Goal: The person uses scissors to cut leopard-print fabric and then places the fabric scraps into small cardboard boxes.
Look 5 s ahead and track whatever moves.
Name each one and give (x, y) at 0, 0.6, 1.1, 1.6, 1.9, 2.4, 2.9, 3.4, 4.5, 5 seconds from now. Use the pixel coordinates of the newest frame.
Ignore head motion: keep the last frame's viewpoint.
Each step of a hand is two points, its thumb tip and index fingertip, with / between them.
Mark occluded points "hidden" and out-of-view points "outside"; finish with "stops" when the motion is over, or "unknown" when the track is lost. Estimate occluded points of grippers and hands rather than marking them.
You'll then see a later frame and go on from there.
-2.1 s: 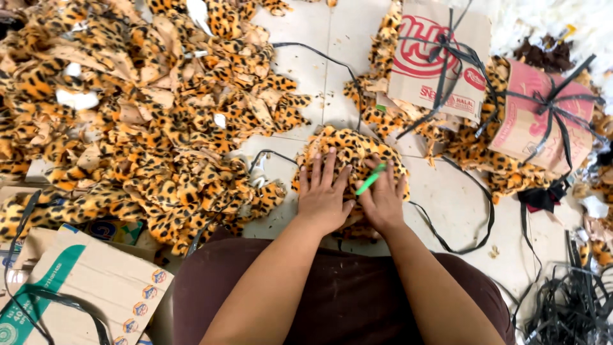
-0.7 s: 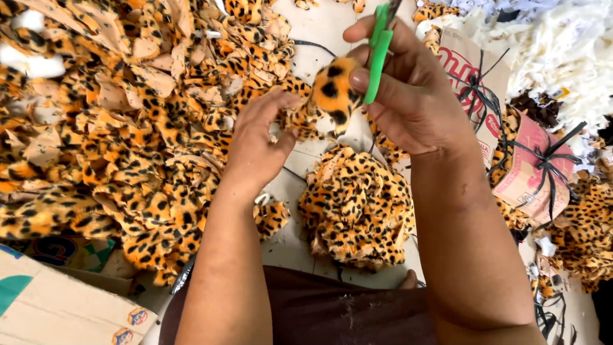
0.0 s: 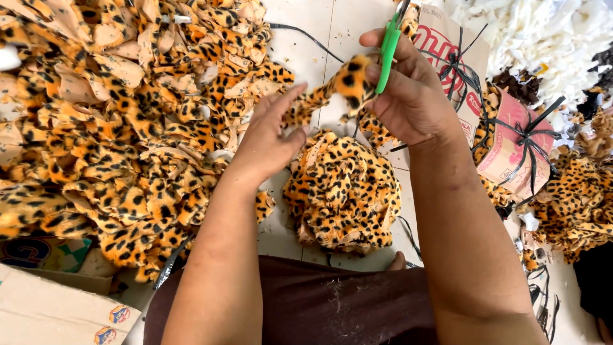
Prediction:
green-handled scissors: (391, 43) (427, 78) (435, 181) (419, 212) (402, 231) (399, 188) (369, 180) (326, 84) (444, 147) (448, 185)
narrow leopard-print fabric strip: (333, 91) (337, 123) (404, 198) (403, 177) (382, 204) hidden hidden hidden hidden hidden
leopard-print fabric strip: hidden hidden hidden hidden hidden hidden hidden hidden (354, 144) (398, 199)
left hand: (306, 130)/(307, 82) (333, 134)/(334, 138) (404, 208)/(404, 188) (361, 186)/(362, 179) (354, 193)/(353, 190) (371, 198)/(374, 167) (354, 205)/(358, 171) (283, 128)/(285, 105) (346, 125)/(354, 141) (387, 199)/(395, 201)
right hand: (376, 73)/(366, 41) (398, 102)/(405, 88) (421, 195)/(432, 177) (409, 210)/(417, 200) (405, 228)/(407, 222) (379, 192)/(391, 172) (353, 184)/(367, 166) (321, 98)/(325, 84) (416, 152)/(414, 133) (417, 193)/(418, 171)

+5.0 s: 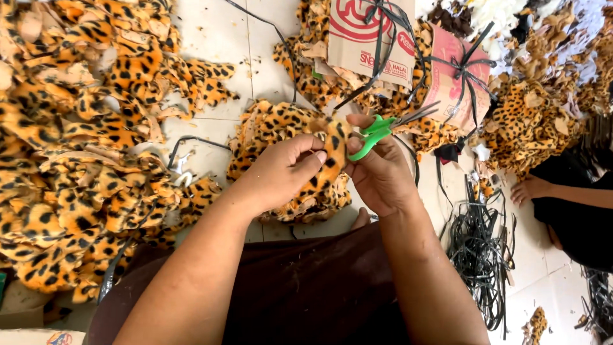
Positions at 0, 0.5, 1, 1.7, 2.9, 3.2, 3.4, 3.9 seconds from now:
green-handled scissors: (380, 129) (398, 156) (358, 180) (351, 162) (146, 50) outside outside (346, 5)
leopard-print fabric strip: (330, 153) (341, 168) (315, 184) (314, 172) hidden hidden hidden hidden
wide leopard-print fabric scrap: hidden hidden hidden hidden (136, 78) (93, 18) outside (282, 68)
left hand: (320, 156)/(331, 157) (318, 189)/(304, 174) (287, 189)/(278, 175) (311, 164)/(309, 136) (172, 111)/(166, 110) (185, 115)/(182, 111) (152, 73)/(168, 103) (260, 118)/(249, 127)
right hand: (352, 144)/(350, 121) (380, 156)/(387, 142) (354, 193)/(358, 182) (332, 162)/(337, 145) (158, 67)/(155, 41) outside outside (321, 28)/(325, 1)

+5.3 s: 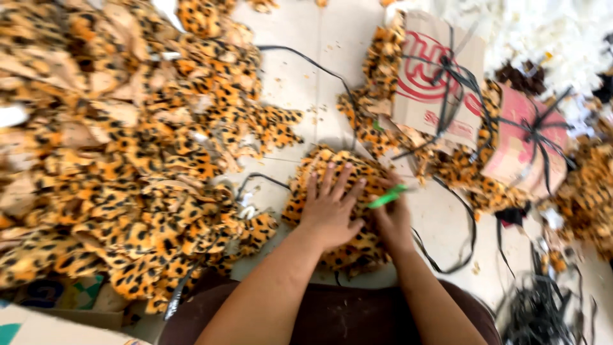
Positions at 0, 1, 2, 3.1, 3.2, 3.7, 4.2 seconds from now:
green-handled scissors: (389, 196) (86, 68) (409, 156) (406, 206) (399, 202) (399, 203) (428, 210)
leopard-print fabric scrap: hidden (77, 110) (317, 131) (353, 202) (352, 201) (355, 203) (383, 210)
left hand: (362, 223)/(362, 183) (104, 144)/(78, 139) (320, 152)/(297, 131) (341, 199)/(324, 182) (346, 201)/(328, 181) (358, 209)/(354, 202) (391, 208)/(393, 197)
right hand: (371, 196)/(382, 180) (62, 94)/(84, 102) (371, 166)/(377, 145) (391, 213)/(403, 206) (387, 213)/(403, 205) (383, 209)/(405, 202) (408, 219)/(410, 203)

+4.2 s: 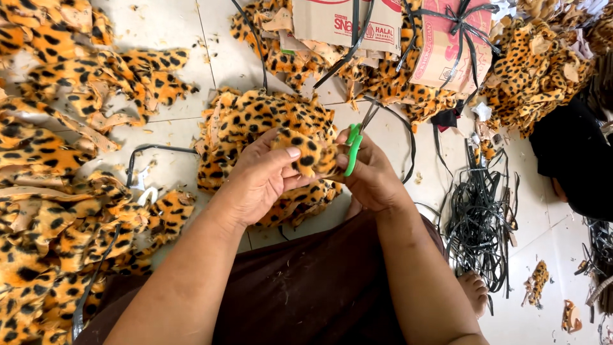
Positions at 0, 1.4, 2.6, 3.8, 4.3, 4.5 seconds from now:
green-handled scissors: (355, 140) (335, 173) (352, 122) (163, 122) outside outside
leopard-print fabric scrap: (305, 153) (299, 193) (300, 186) hidden hidden hidden
left hand: (302, 152)/(306, 136) (275, 200)/(276, 194) (282, 157)/(272, 121) outside outside outside
right hand: (335, 156)/(336, 136) (329, 198)/(324, 182) (333, 128)/(322, 116) (132, 139)/(135, 131) outside outside

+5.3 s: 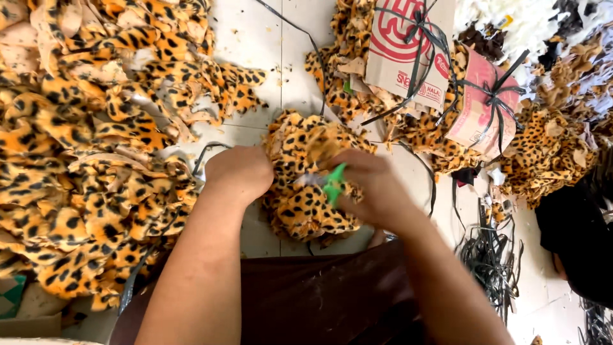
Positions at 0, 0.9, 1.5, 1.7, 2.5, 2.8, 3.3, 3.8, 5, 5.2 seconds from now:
green-handled scissors: (330, 182) (338, 165) outside outside (415, 104) (432, 200) (399, 208) (392, 201) (359, 185) (358, 189)
tan-backed leopard-print fabric scrap: hidden hidden (21, 21) outside (258, 106) (349, 181) (375, 181) (372, 187) hidden hidden
left hand: (265, 166)/(258, 182) (293, 165)/(295, 143) (80, 86)/(57, 61) (52, 86)/(14, 53) (265, 93)/(301, 93) (356, 155)/(372, 155) (373, 158)/(365, 146) (366, 186)/(380, 169) (360, 198)/(359, 167) (381, 199)/(392, 165)
right hand: (321, 195)/(323, 180) (313, 176)/(318, 156) outside/(34, 3) outside (383, 138)/(355, 123) (419, 221)/(386, 206) (396, 220)/(379, 208) (387, 210)/(385, 211) (360, 200)/(360, 191) (356, 204)/(359, 191)

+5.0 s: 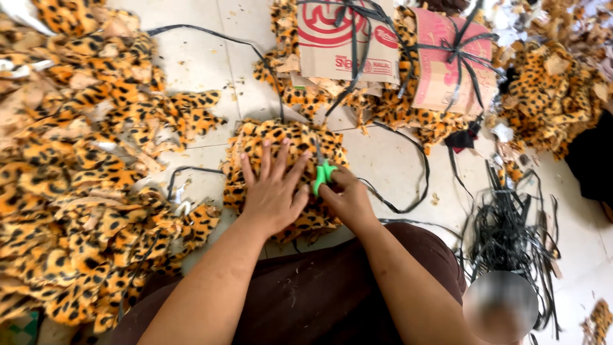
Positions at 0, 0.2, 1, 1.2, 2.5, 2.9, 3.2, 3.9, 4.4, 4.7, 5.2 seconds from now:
green-handled scissors: (323, 172) (313, 177) (231, 206) (191, 239) (185, 250) stops
cardboard piece with green Rio stripe: hidden hidden outside outside outside outside outside (303, 182) (301, 178) (296, 175) (301, 180)
left hand: (310, 184)/(308, 155) (321, 181)/(321, 146) (233, 232)/(195, 210) outside/(91, 343) outside outside outside (288, 231)/(249, 208) (289, 182)/(286, 153) (286, 184)/(282, 155) (237, 182)/(229, 184)
right hand: (318, 186)/(319, 177) (307, 191)/(307, 178) (241, 224)/(245, 214) (209, 233)/(211, 219) outside outside (191, 312)/(182, 278) (330, 148)/(341, 131) (292, 175)/(290, 147) (286, 175)/(285, 146) (290, 179)/(289, 146)

